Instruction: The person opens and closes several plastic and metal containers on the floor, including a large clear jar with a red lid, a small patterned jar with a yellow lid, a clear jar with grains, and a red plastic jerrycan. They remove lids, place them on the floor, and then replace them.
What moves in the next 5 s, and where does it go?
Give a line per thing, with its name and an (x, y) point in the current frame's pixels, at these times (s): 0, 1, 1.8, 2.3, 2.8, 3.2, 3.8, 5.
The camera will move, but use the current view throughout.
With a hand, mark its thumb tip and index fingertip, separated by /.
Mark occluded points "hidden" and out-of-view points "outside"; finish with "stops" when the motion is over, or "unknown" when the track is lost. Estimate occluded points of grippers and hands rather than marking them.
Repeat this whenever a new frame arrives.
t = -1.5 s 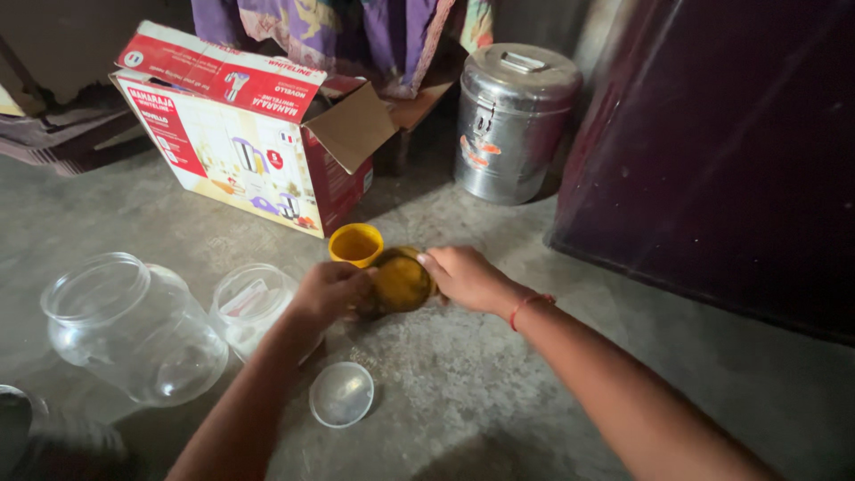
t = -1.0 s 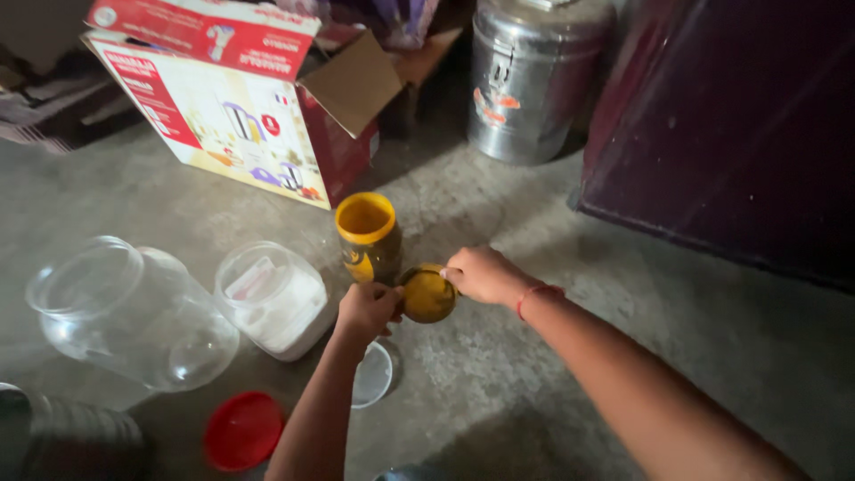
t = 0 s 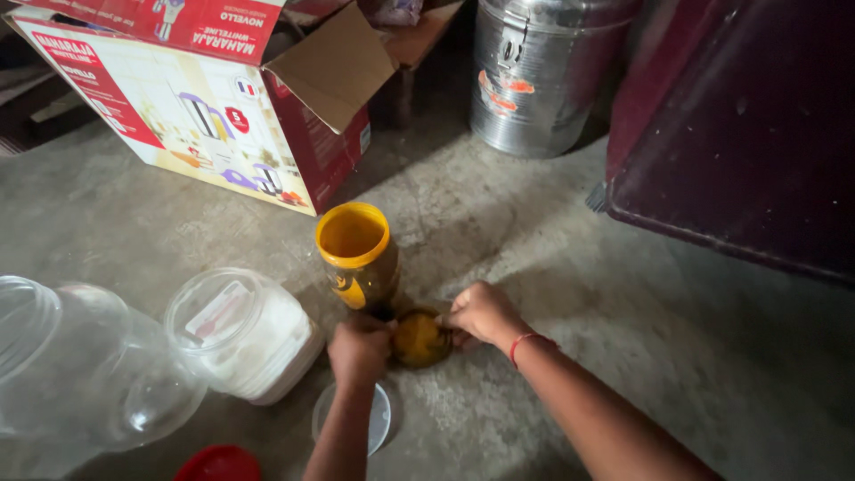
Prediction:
left hand: (394, 321)/(384, 325) (401, 319)/(372, 326) (418, 290)/(387, 287) (164, 429)/(109, 415) unknown
right hand: (437, 319)/(451, 326) (441, 316)/(459, 334) (429, 288)/(476, 299) (313, 346)/(332, 372) outside unknown

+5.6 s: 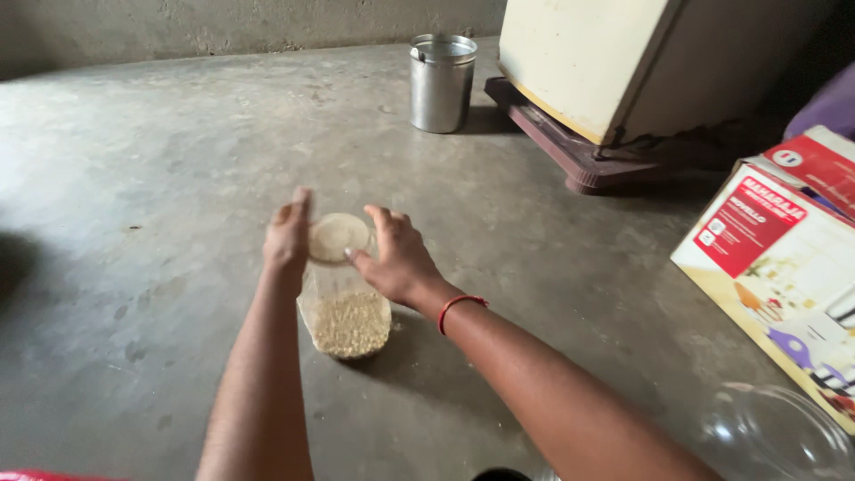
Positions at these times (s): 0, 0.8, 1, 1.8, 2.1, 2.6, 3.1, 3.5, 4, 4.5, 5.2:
clear plastic jar with grains: (345, 294) (361, 311) (360, 322) (496, 355) outside hidden hidden hidden hidden hidden hidden
translucent beige jar lid: (338, 237) hidden hidden (515, 276) (727, 328) hidden hidden hidden hidden hidden hidden
left hand: (312, 203)/(308, 214) (340, 236)/(332, 231) (359, 252)/(329, 240) (415, 306)/(386, 248) outside/(475, 281) unknown
right hand: (348, 254)/(370, 205) (350, 307)/(342, 212) (359, 343)/(364, 257) (496, 381)/(544, 212) outside/(796, 242) unknown

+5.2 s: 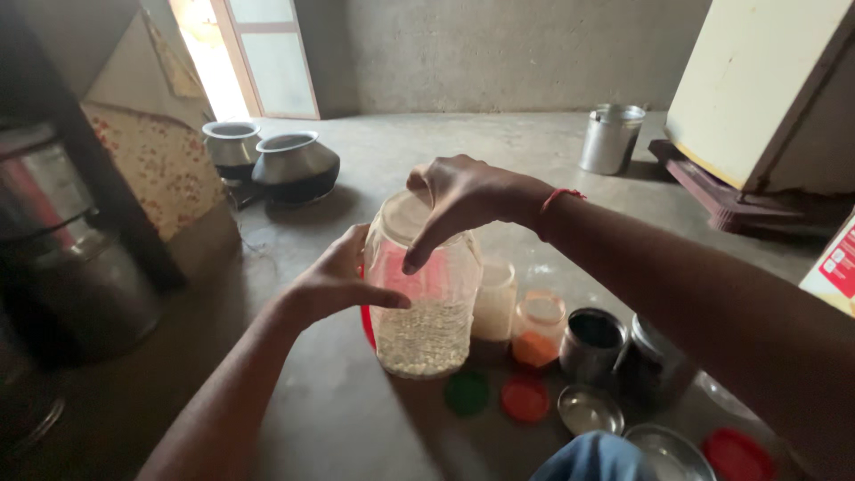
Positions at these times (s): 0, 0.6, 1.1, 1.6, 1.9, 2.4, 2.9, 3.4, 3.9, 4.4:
clear plastic jar with grains: (422, 289) (353, 362) (326, 367) (333, 365) (336, 369) (334, 364) stops
translucent beige jar lid: (409, 216) (347, 298) (320, 322) (319, 324) (316, 325) (318, 322) (316, 318) (312, 315) (315, 314) (325, 318)
left hand: (406, 306)/(391, 229) (344, 377)/(331, 298) (321, 384)/(298, 317) (352, 370)/(294, 316) (349, 349)/(291, 318) (346, 342)/(295, 308) (343, 335)/(303, 303) stops
right hand: (415, 268)/(425, 210) (348, 348)/(352, 291) (323, 362)/(324, 297) (323, 364)/(318, 301) (307, 353)/(317, 302) (304, 344)/(315, 297) (308, 341)/(316, 301) (306, 340)/(304, 299) (322, 343)/(297, 291) (298, 331)/(326, 309)

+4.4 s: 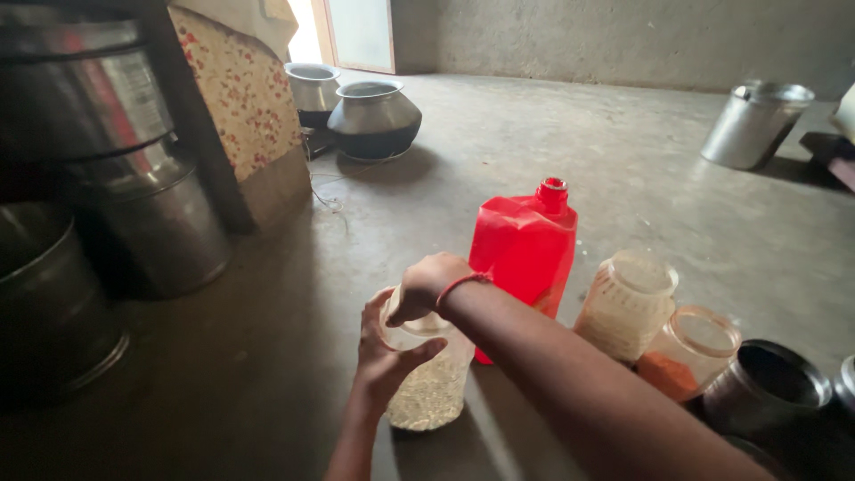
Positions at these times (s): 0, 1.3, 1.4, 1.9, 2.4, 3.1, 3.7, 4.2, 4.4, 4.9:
left hand: (443, 345)/(394, 289) (435, 346)/(389, 296) (433, 344)/(387, 296) (434, 344)/(380, 300) stops
right hand: (389, 326)/(418, 301) (410, 342)/(391, 292) (414, 341)/(386, 288) (445, 336)/(383, 303) (375, 310)/(397, 294) (405, 339)/(400, 307) (424, 343)/(369, 309) (380, 325)/(394, 286) (384, 341)/(402, 314) (422, 339)/(391, 288)

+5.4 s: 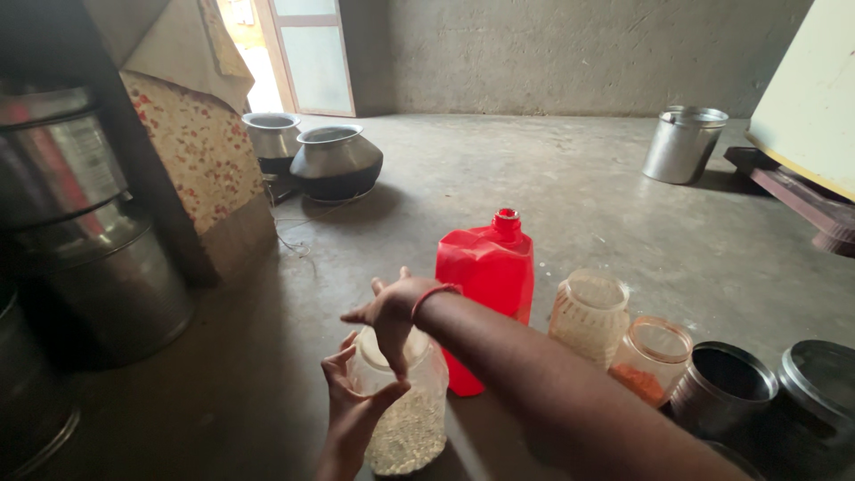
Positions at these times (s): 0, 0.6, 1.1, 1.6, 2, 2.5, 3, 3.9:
left hand: (408, 383)/(357, 346) (408, 384)/(357, 346) (408, 384)/(357, 350) (401, 382)/(356, 348) (404, 383)/(352, 344) (408, 384)/(358, 345) (406, 389)/(356, 344) (388, 404)/(350, 311)
right hand: (411, 376)/(346, 317) (382, 373)/(369, 338) (404, 373)/(356, 350) (419, 366)/(361, 368) (364, 388)/(327, 346) (375, 378)/(385, 345) (408, 380)/(360, 332) (402, 373)/(347, 333)

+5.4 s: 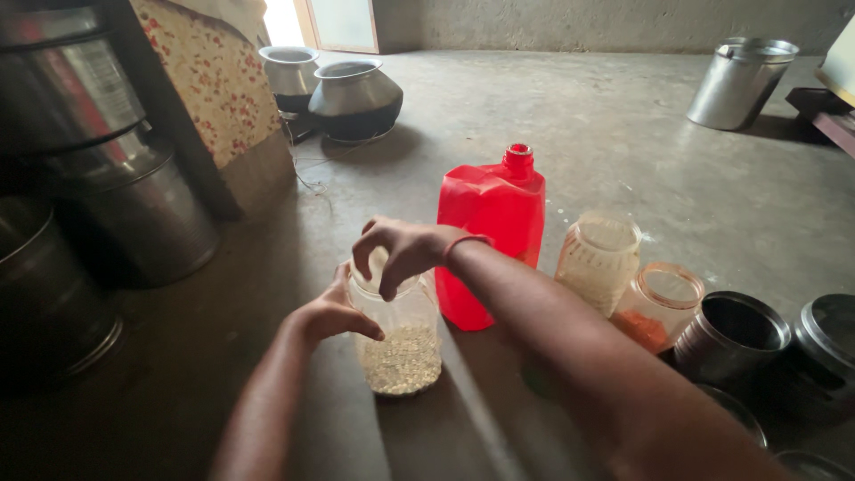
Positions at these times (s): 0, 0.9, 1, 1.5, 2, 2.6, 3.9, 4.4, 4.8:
translucent beige jar lid: (382, 271) (394, 186) (401, 183) (388, 235) (476, 264) (513, 374) (489, 433) (469, 446) (468, 436)
left hand: (379, 336)/(358, 255) (374, 354)/(339, 301) (343, 326)/(308, 283) (326, 205)/(344, 216) (457, 235)/(466, 246) (500, 351)/(498, 353) (464, 425)/(465, 419) (441, 432)/(436, 437) (437, 408)/(435, 406)
right hand: (390, 299)/(369, 280) (396, 158)/(389, 163) (409, 153)/(401, 162) (396, 209)/(395, 205) (484, 234)/(478, 236) (553, 359)/(550, 354) (520, 418)/(522, 418) (501, 423)/(499, 416) (496, 418)/(498, 410)

